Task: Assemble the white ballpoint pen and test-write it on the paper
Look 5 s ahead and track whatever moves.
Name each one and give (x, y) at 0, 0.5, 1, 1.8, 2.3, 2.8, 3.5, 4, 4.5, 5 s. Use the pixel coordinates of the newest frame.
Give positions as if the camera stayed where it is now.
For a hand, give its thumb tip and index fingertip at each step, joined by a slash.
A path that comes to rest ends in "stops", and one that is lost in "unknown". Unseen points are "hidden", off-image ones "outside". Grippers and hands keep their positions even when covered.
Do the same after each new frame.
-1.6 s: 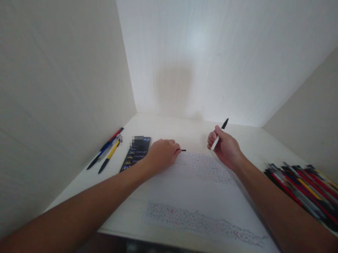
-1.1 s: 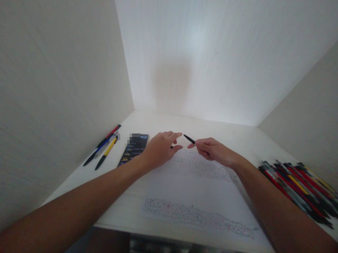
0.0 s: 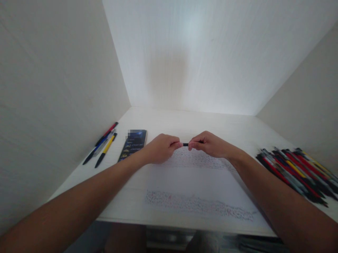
black pen grip with pointed tip: (185, 145) (183, 141) (185, 140) (184, 140) (184, 140) (178, 141) (181, 143) (176, 141) hidden hidden
left hand: (182, 144)/(173, 152) (181, 139)/(171, 148) (181, 139)/(177, 144) (182, 139)/(177, 145) (181, 139)/(177, 144) (185, 142)/(182, 141) (180, 138)/(180, 143) (179, 140)/(182, 142) (170, 140)/(177, 140) (173, 142)/(176, 142)
right hand: (190, 146)/(191, 152) (188, 142)/(191, 148) (189, 141)/(191, 146) (188, 142)/(189, 144) (188, 141)/(185, 145) (186, 143)/(181, 145) (186, 144)/(181, 144) (187, 144)/(184, 146) (194, 139)/(191, 143) (196, 140)/(192, 143)

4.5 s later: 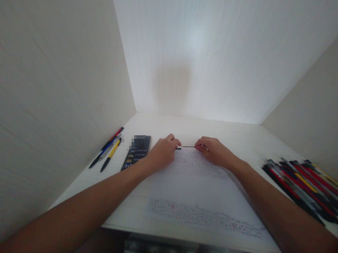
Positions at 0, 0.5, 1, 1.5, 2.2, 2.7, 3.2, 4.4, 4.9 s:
white pen barrel: (202, 147) (203, 148) (202, 149) (210, 141) (199, 138) (184, 140) (181, 144) (189, 151) (185, 162)
thin ink refill: (190, 147) (189, 148) (188, 148) (195, 135) (207, 126) (204, 135) (204, 137) (199, 138) (222, 133)
left hand: (173, 146)/(181, 147) (177, 149)/(180, 149) (181, 148)/(179, 150) (177, 147)/(176, 148) (186, 152)/(187, 147) (181, 142)/(182, 141) (176, 142)/(179, 141) (182, 154)/(181, 154) (193, 163)/(190, 165)
right hand: (198, 147)/(195, 150) (199, 147)/(196, 151) (196, 148)/(193, 152) (199, 138)/(198, 140) (200, 132)/(201, 133) (198, 135)/(198, 137) (198, 140)/(199, 142) (198, 143)/(201, 128) (215, 136)/(213, 144)

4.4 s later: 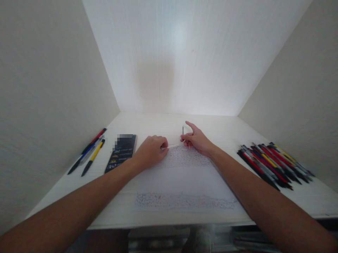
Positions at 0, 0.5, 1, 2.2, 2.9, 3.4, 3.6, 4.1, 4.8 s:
white pen barrel: (175, 145) (171, 156) (173, 150) stops
thin ink refill: (183, 132) (198, 125) (206, 150) (201, 152) (202, 155) (203, 158) stops
left hand: (167, 148)/(166, 149) (176, 155)/(175, 158) (190, 177)/(186, 167) (195, 180)/(187, 166) (193, 180)/(189, 164) stops
right hand: (181, 137)/(184, 123) (192, 128)/(191, 136) (201, 149)/(203, 155) (196, 158)/(196, 163) (193, 160)/(195, 164) (193, 165)/(193, 164) stops

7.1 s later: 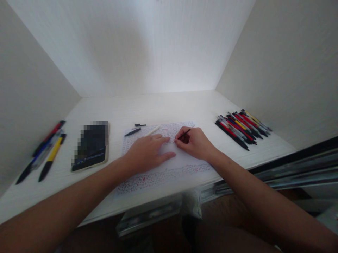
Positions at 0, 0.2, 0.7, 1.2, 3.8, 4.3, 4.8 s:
thin ink refill: (185, 134) (191, 131) (198, 166) (198, 167) hidden (194, 133) (193, 135)
left hand: (174, 153)/(171, 140) (173, 150)/(171, 141) (172, 150)/(170, 141) (172, 150)/(170, 141) (157, 129)/(157, 133) (163, 136)/(162, 140) (166, 138)/(165, 142)
right hand: (177, 142)/(177, 142) (181, 142)/(181, 141) (188, 179)/(183, 179) (188, 180)/(182, 180) unknown

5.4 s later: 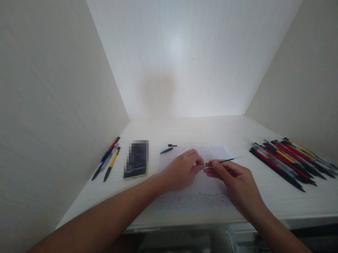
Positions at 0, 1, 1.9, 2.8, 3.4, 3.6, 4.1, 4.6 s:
black pen grip with pointed tip: (166, 150) (170, 148) (200, 161) (203, 163) (203, 164) (204, 166) (196, 158) (157, 131)
thin ink refill: (223, 162) (223, 163) (229, 160) (228, 161) (215, 162) (215, 163) (204, 153) (160, 125)
left hand: (204, 165)/(203, 169) (170, 149)/(170, 148) (198, 162)/(203, 162) (201, 165)/(205, 165) (202, 166)/(209, 164) (202, 167)/(207, 165) (194, 159)/(202, 152) (160, 135)/(159, 135)
right hand: (213, 163)/(209, 165) (214, 165)/(228, 149) (221, 160)/(237, 152) (219, 161)/(235, 152) (213, 165)/(215, 151) (214, 164)/(214, 150) (211, 163)/(218, 144) (197, 149)/(193, 147)

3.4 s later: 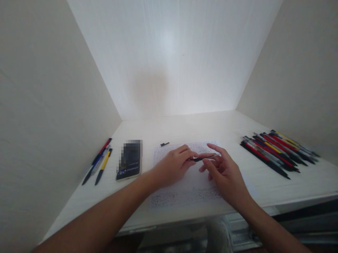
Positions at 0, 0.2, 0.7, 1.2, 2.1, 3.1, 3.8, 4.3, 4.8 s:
black pen grip with pointed tip: (195, 160) (196, 161) (188, 154) (150, 130) hidden (163, 139) (164, 140) (165, 140) (164, 137)
thin ink refill: (206, 157) (207, 159) (196, 149) (152, 124) (161, 133) (163, 131) (166, 134) (167, 133) (167, 131)
left hand: (194, 162)/(201, 160) (195, 163)/(200, 161) (187, 156)/(195, 148) (153, 134)/(152, 134) (158, 139)/(158, 142) (174, 141)/(171, 143) stops
right hand: (205, 161)/(207, 146) (206, 160)/(206, 145) (203, 159)/(210, 139) (190, 146)/(186, 144) (184, 140)/(183, 144) (182, 141)/(181, 142) (182, 141)/(181, 142) (180, 146)/(179, 147) (180, 143)/(181, 146)

